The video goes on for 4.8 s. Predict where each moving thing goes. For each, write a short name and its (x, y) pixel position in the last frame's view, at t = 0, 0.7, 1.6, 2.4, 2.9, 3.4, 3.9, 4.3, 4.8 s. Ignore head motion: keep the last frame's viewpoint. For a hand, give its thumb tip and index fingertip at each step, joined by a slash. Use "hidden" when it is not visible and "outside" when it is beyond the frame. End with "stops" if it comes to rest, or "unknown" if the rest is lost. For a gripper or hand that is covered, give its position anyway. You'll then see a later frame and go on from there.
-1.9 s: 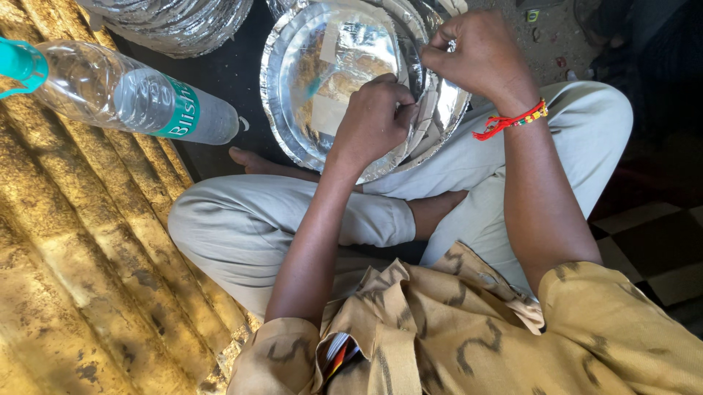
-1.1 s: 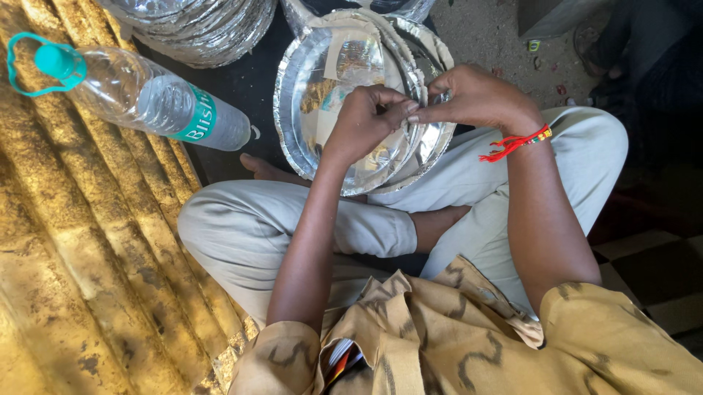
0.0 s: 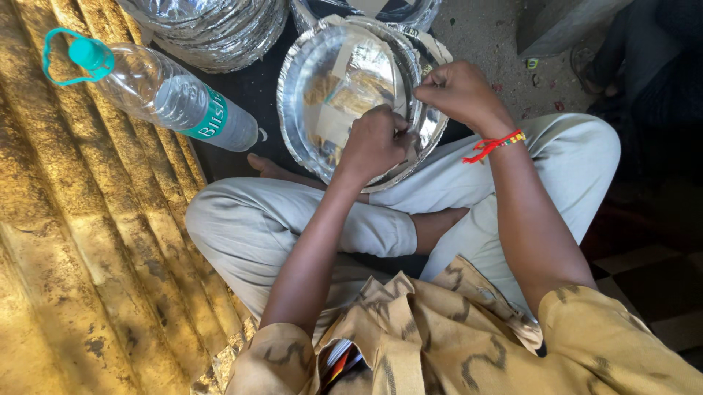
left hand: (408, 138)/(402, 132) (410, 131)/(403, 121) (411, 117)/(406, 118) (402, 118)/(408, 118) (408, 124)/(408, 118) (407, 126)/(410, 115) (401, 124)/(406, 115) (408, 125)/(401, 124) (416, 127)/(397, 130)
right hand: (416, 95)/(425, 96) (408, 114)/(419, 109) (412, 103)/(418, 111) (413, 106)/(418, 108) (413, 105)/(416, 112) (414, 106)/(420, 110) (414, 108)/(419, 111) (415, 117)/(429, 110) (411, 121)/(444, 120)

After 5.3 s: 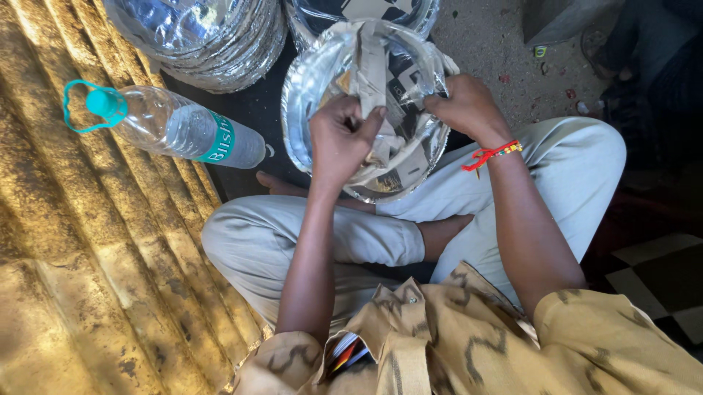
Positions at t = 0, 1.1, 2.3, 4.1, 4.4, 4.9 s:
bunch of silver foil paper plates: (379, 115) (415, 72) (408, 100) (399, 107) (415, 108) (429, 106)
silver foil paper plate: (324, 99) (109, 112) (257, 139) hidden (321, 125) (336, 126)
left hand: (373, 110)/(354, 124) (7, 192)/(17, 219) (144, 89)/(107, 95) (299, 91)/(298, 89) (383, 135)/(393, 125) (398, 152)/(394, 151)
right hand: (430, 100)/(442, 100) (479, 60)/(490, 65) (480, 69)/(484, 57) (444, 82)/(450, 70) stops

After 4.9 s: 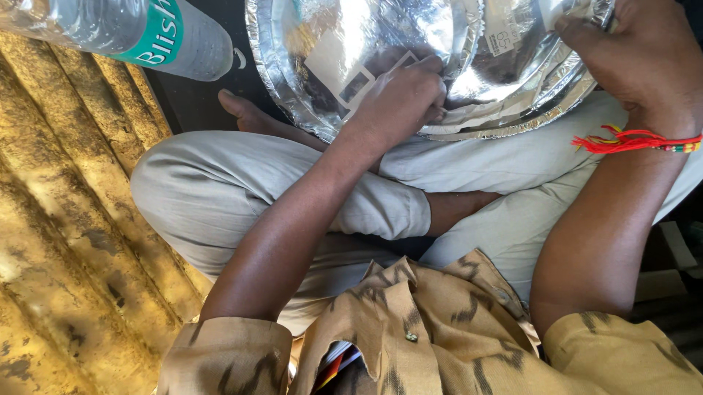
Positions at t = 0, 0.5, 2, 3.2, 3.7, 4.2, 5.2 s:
bunch of silver foil paper plates: (511, 57) (511, 58) outside outside outside outside outside
silver foil paper plate: (357, 53) (363, 53) (341, 10) outside outside outside outside
left hand: (435, 110)/(430, 108) (420, 99)/(418, 111) (428, 97)/(423, 84) (544, 21)/(535, 11) outside unknown
right hand: (559, 22)/outside (575, 24)/outside outside outside unknown

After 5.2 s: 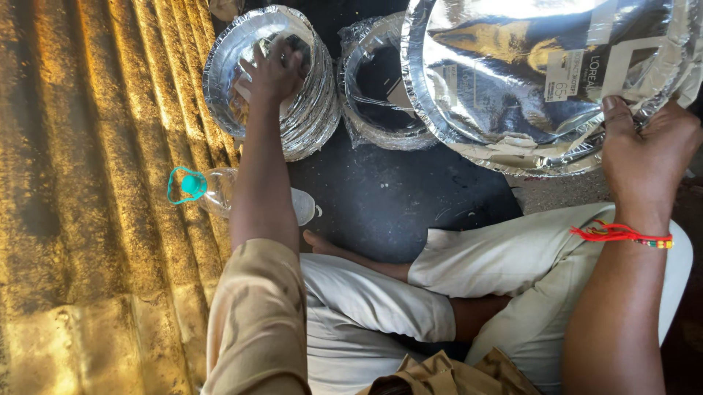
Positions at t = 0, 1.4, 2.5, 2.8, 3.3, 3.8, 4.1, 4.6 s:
bunch of silver foil paper plates: (544, 71) (427, 189) (401, 173) (384, 197) (378, 198) (386, 198) (386, 193) (409, 186)
silver foil paper plate: (261, 71) (245, 86) stops
left hand: (301, 57)/(282, 40) (410, 192)/(409, 168) (421, 239)/(424, 211) (419, 197)/(408, 174) (401, 196)/(400, 198) (422, 208)/(402, 214) (427, 207)/(402, 213) (368, 182)/(361, 190)
right hand: (612, 105)/(619, 92) (464, 177)/(454, 163) (449, 175)/(457, 166) (428, 202)/(432, 192) (422, 205)/(427, 193) (412, 201)/(430, 179) (436, 186)/(449, 189) (464, 173)/(476, 176)

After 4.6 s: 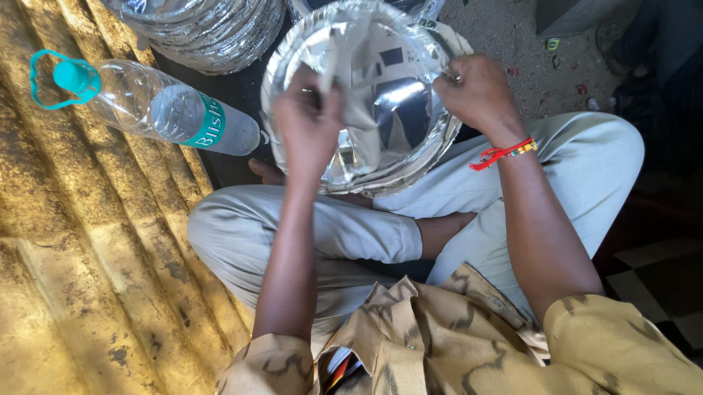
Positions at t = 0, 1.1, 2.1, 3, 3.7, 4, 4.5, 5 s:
bunch of silver foil paper plates: (379, 101) (430, 75) (390, 98) (389, 101) (387, 106) (389, 108) (385, 103) (391, 106)
silver foil paper plate: (313, 93) (323, 45) hidden hidden hidden hidden hidden hidden
left hand: (335, 84)/(327, 93) (374, 70)/(399, 46) (435, 108)/(430, 102) (435, 103)/(425, 110) (418, 103)/(412, 99) (426, 108)/(423, 103) (414, 98)/(411, 97) (394, 95)/(395, 97)
right hand: (437, 79)/(450, 84) (484, 43)/(496, 51) (442, 80)/(443, 77) (439, 91)/(440, 84) (440, 91)/(445, 83) (426, 94)/(446, 89) (429, 92)/(445, 87) (438, 91)/(456, 81)

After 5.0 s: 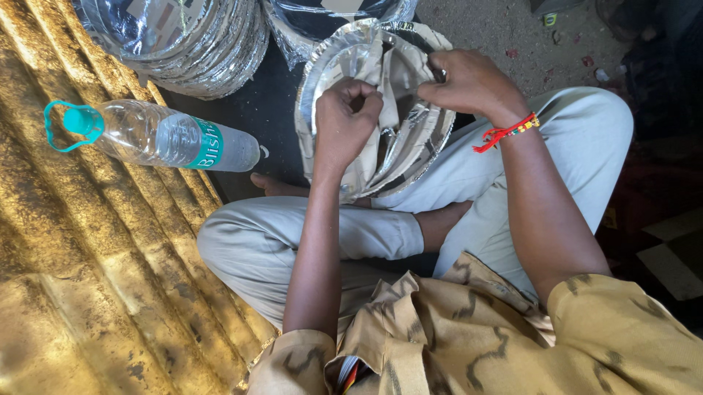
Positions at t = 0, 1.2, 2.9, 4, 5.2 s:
bunch of silver foil paper plates: (376, 110) (379, 110) (400, 95) (372, 107) (393, 106)
crumpled paper-backed foil plate: (343, 110) (267, 106) hidden hidden hidden
left hand: (376, 99)/(377, 101) (210, 95)/(209, 91) (276, 25)/(274, 11) (408, 113)/(407, 111) (316, 97)/(319, 99)
right hand: (421, 90)/(438, 78) (424, 87)/(423, 67) (445, 66)/(463, 54) (411, 82)/(439, 75) (429, 90)/(440, 77)

